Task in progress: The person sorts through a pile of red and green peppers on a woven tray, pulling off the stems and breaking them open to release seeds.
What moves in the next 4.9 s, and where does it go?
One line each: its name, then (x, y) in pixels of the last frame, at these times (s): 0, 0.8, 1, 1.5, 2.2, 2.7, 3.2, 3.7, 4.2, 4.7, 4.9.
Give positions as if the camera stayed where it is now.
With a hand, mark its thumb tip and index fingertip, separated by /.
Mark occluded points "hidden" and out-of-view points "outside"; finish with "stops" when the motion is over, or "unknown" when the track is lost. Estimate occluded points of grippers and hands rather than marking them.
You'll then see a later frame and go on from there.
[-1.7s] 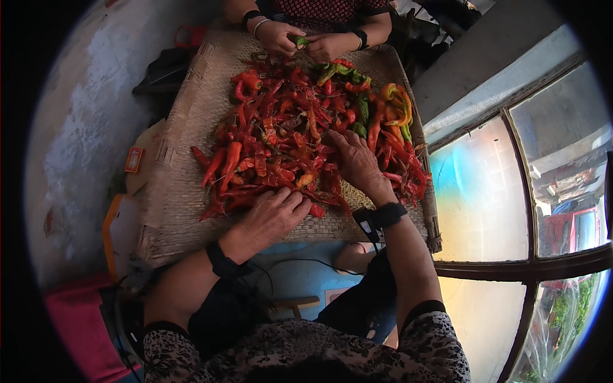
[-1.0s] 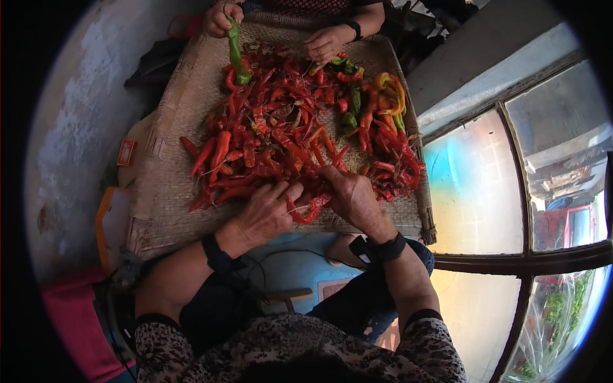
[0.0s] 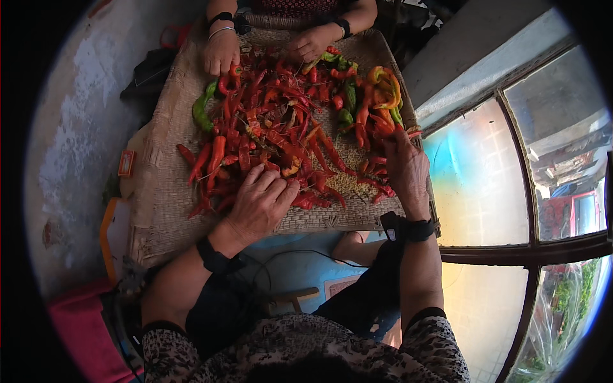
right hand: (383, 143)/(386, 135) (314, 170)/(305, 148) (318, 181)/(307, 158) (304, 200)/(297, 167) (362, 138)/(360, 120) (348, 157)/(345, 152) (365, 158)/(364, 143) (351, 164)/(352, 159) (334, 179)/(329, 164) (349, 168)/(354, 161) (337, 192)/(343, 187)

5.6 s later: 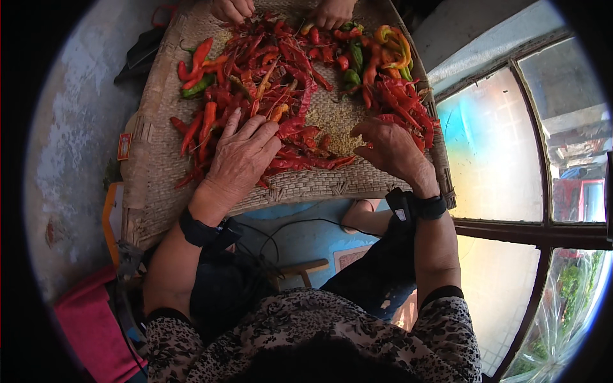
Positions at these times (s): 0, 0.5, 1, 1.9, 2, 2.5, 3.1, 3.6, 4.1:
slender dried red pepper: hidden hidden hidden hidden hidden (311, 132) (329, 104) hidden hidden
short orange-red pepper: hidden hidden hidden hidden hidden hidden (301, 144) (301, 143) (319, 131)
left hand: (266, 146)/(271, 142) (252, 141)/(262, 134) (274, 157)/(288, 145) (263, 143)/(267, 137) (260, 140)/(264, 134) (284, 155)/(296, 135) (256, 145)/(265, 136) (266, 152)/(269, 148) (271, 159)/(282, 142)
right hand: (363, 144)/(361, 128) (387, 131)/(384, 124) (343, 146)/(338, 137) (346, 141)/(346, 137) (348, 139)/(348, 135) (325, 137)/(323, 122) (358, 111)/(357, 106) (316, 146)/(310, 132) (335, 129)/(336, 123)

